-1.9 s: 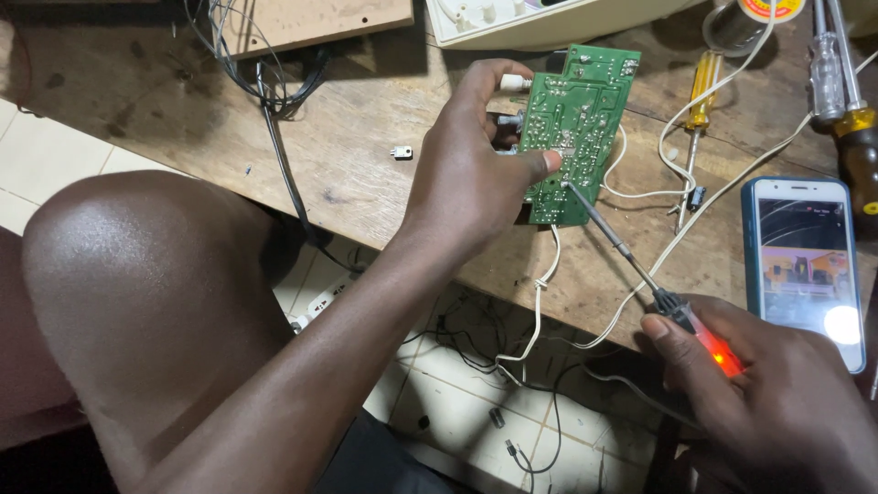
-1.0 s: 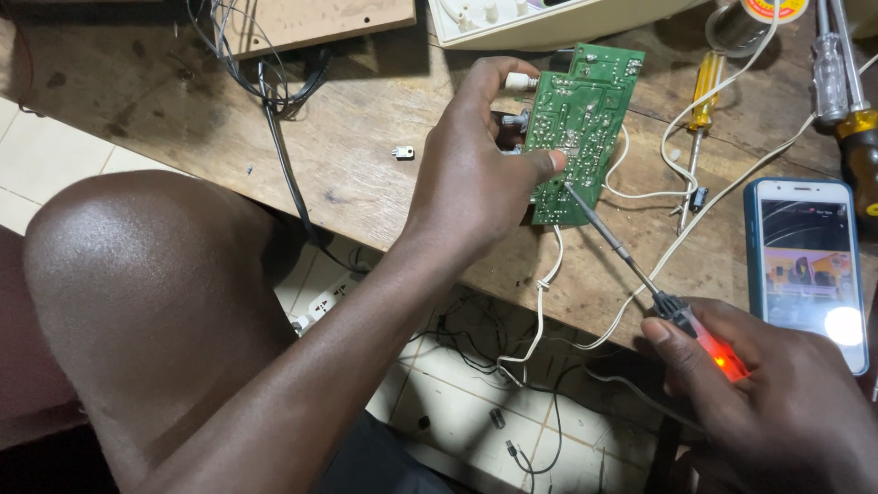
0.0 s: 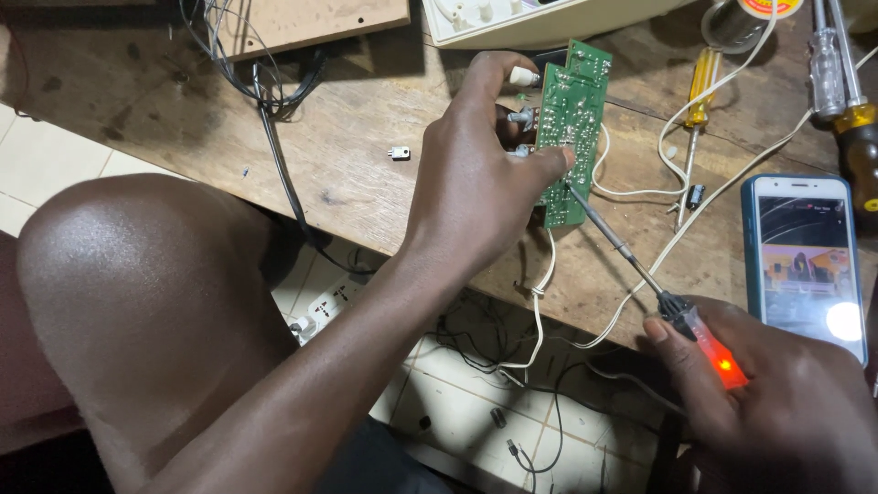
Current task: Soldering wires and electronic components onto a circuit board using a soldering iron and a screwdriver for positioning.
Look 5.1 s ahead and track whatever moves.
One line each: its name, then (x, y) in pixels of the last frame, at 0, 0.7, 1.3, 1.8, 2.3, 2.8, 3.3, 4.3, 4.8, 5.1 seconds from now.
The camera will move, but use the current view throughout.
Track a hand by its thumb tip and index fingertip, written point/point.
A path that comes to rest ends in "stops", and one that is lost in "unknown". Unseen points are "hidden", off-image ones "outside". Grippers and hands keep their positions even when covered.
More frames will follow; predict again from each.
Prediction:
green circuit board: (572, 133) (569, 133) (573, 130) (584, 130) (596, 130) (600, 130) (596, 130) (578, 131) stops
soldering iron with red glowing handle: (675, 309) (660, 315) (656, 314) (662, 319) (671, 324) (672, 325) (683, 322) (678, 317) stops
left hand: (567, 155)/(530, 73) (568, 149)/(523, 69) (569, 152)/(526, 61) (574, 160)/(541, 66) (584, 166)/(554, 58) (583, 162)/(564, 57) (581, 157)/(559, 66) (560, 156)/(530, 67) (559, 156)/(528, 72) (560, 159)/(534, 69)
right hand: (658, 335)/(670, 331) (644, 341)/(676, 376) (642, 336)/(667, 375) (651, 341)/(675, 385) (659, 344)/(700, 396) (663, 349)/(694, 389) (667, 346)/(695, 383) (665, 338)/(698, 391) (666, 330)/(696, 415) (664, 328)/(699, 417)

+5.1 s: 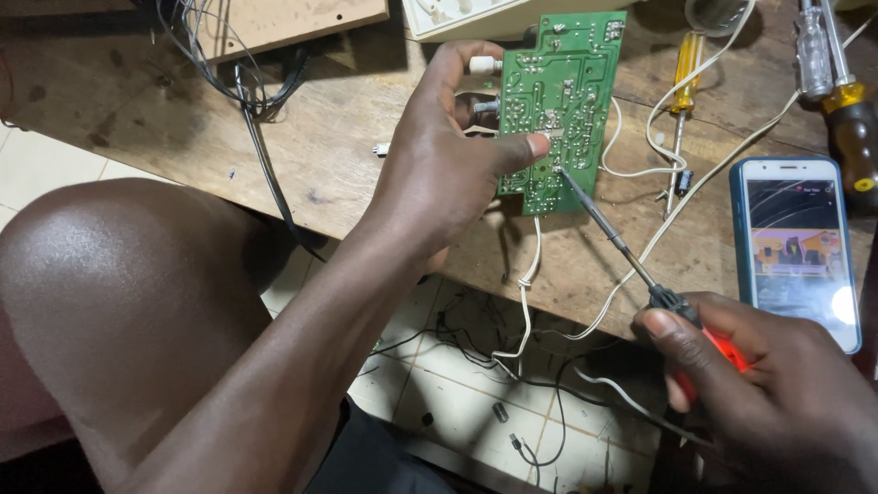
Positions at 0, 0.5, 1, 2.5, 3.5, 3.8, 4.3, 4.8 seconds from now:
green circuit board: (558, 114) (559, 112) (568, 109) (562, 103) (559, 100) (566, 99) (557, 97) (518, 87)
soldering iron with red glowing handle: (669, 302) (671, 301) (670, 299) (673, 294) (674, 292) (672, 292) (695, 302) (689, 297)
left hand: (537, 149)/(508, 58) (537, 149)/(507, 57) (542, 145)/(520, 54) (537, 140)/(510, 48) (541, 132)/(507, 53) (549, 134)/(523, 59) (537, 131)/(506, 51) (511, 111)/(456, 37)
right hand: (650, 316)/(687, 404) (654, 316)/(692, 399) (651, 314)/(684, 388) (654, 311)/(667, 366) (654, 306)/(671, 382) (655, 307)/(673, 382) (682, 320)/(663, 350) (678, 322)/(707, 338)

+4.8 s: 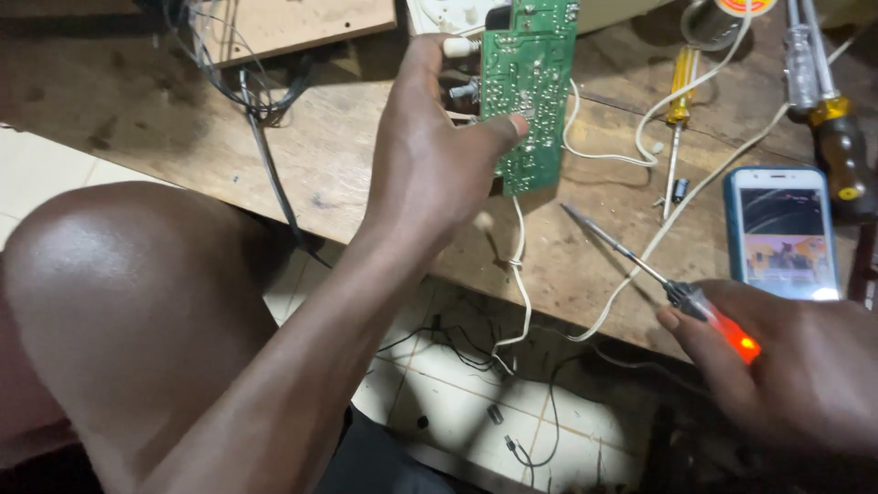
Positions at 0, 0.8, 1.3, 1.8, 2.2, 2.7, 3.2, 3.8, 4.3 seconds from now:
green circuit board: (528, 93) (522, 80) (543, 86) (556, 88) (560, 87) (555, 86) (550, 89) (551, 85) (540, 93)
soldering iron with red glowing handle: (687, 298) (765, 259) (689, 276) (678, 279) (678, 283) (677, 279) (676, 279) (670, 281) (647, 281)
left hand: (522, 117)/(467, 44) (509, 106)/(455, 19) (532, 116)/(488, 38) (536, 122)/(495, 38) (542, 123)/(518, 47) (538, 120)/(507, 47) (536, 121)/(475, 40) (538, 112)/(482, 32) (527, 120)/(473, 45)
right hand: (678, 322)/(705, 338) (715, 363)/(740, 278) (687, 286)/(647, 301) (674, 292)/(634, 294) (674, 296)/(634, 299) (669, 297)/(631, 297) (665, 294)/(632, 291) (666, 296)/(624, 300) (630, 294)/(644, 362)

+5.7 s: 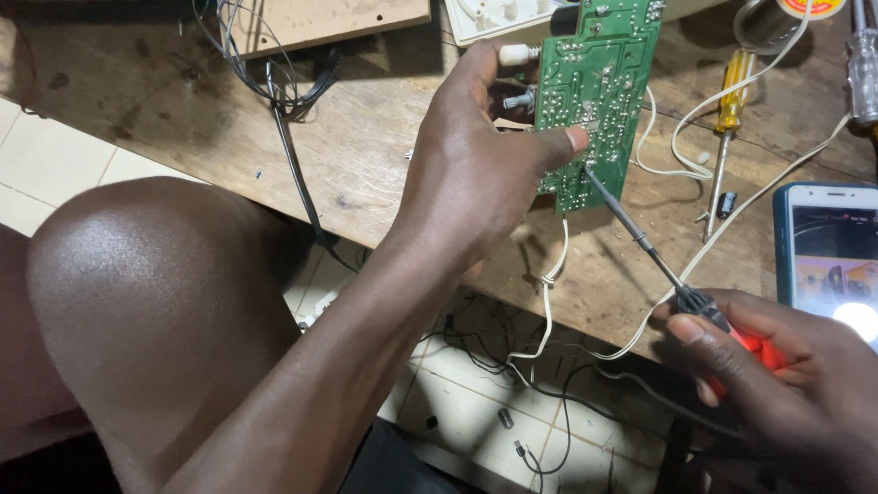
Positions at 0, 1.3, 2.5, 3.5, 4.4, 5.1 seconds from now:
green circuit board: (595, 102) (572, 85) (572, 75) (586, 84) (591, 82) (593, 80)
soldering iron with red glowing handle: (696, 305) (766, 305) (815, 280) (699, 295) stops
left hand: (583, 132)/(552, 57) (561, 111)/(501, 32) (559, 100)/(529, 40) (580, 111)/(548, 59) (582, 115)/(557, 51) (584, 113)/(559, 46)
right hand: (679, 322)/(664, 356) (748, 318)/(768, 375) (801, 301)/(777, 285) (694, 313)/(652, 315) stops

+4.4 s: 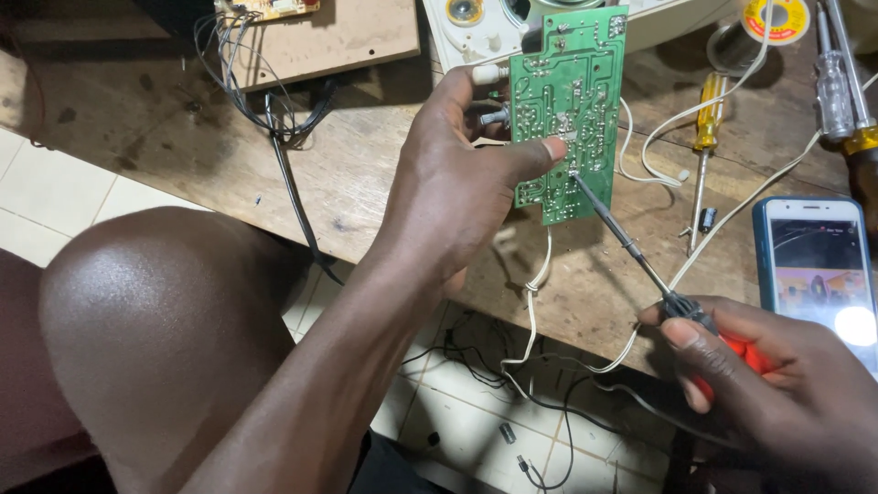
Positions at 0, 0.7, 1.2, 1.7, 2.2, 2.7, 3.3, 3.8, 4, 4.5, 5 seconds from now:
soldering iron with red glowing handle: (683, 310) (684, 309) (675, 312) (657, 316) (649, 316) (657, 318) (652, 316) (649, 318) (655, 314) stops
left hand: (559, 147)/(534, 86) (560, 144)/(536, 83) (564, 147)/(516, 72) (559, 158)/(537, 89) (560, 165)/(532, 100) (556, 166)/(524, 97) (556, 165)/(525, 96) (558, 168)/(527, 99) (557, 167)/(527, 103) (557, 164)/(533, 90) (555, 163)/(527, 94)
right hand: (676, 326)/(640, 328) (676, 326)/(641, 329) (670, 323)/(643, 347) (640, 324)/(680, 413) (643, 330)/(670, 405) (635, 331)/(659, 393) (638, 335)/(669, 380) (640, 340)/(649, 345) (643, 334)/(662, 363) (646, 331)/(648, 323) (649, 331)/(649, 350)

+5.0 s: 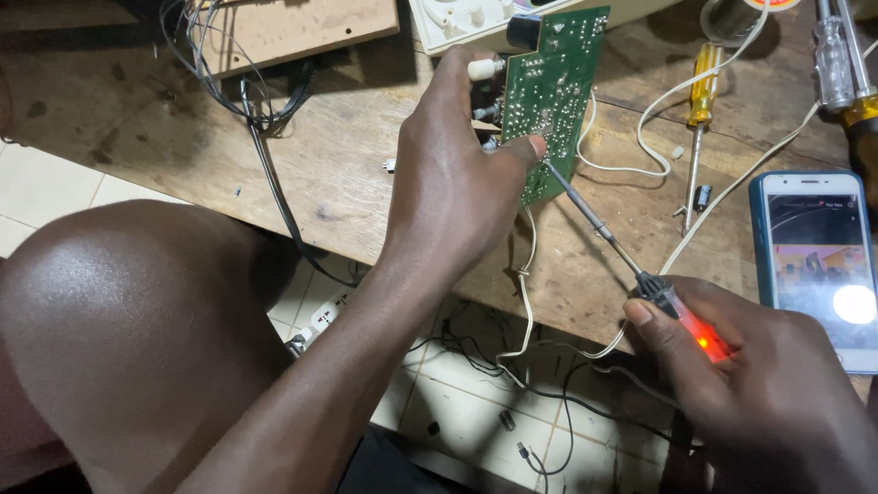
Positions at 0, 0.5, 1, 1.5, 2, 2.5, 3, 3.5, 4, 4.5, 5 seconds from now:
right hand: (643, 311)/(644, 331) (639, 308)/(644, 341) (636, 312)/(651, 348) (639, 308)/(655, 347) (634, 309)/(668, 363) (632, 308)/(665, 365) (631, 308)/(654, 353) (633, 307)/(671, 360) (631, 306)/(662, 359) (632, 306)/(659, 356) (630, 307)/(667, 361)

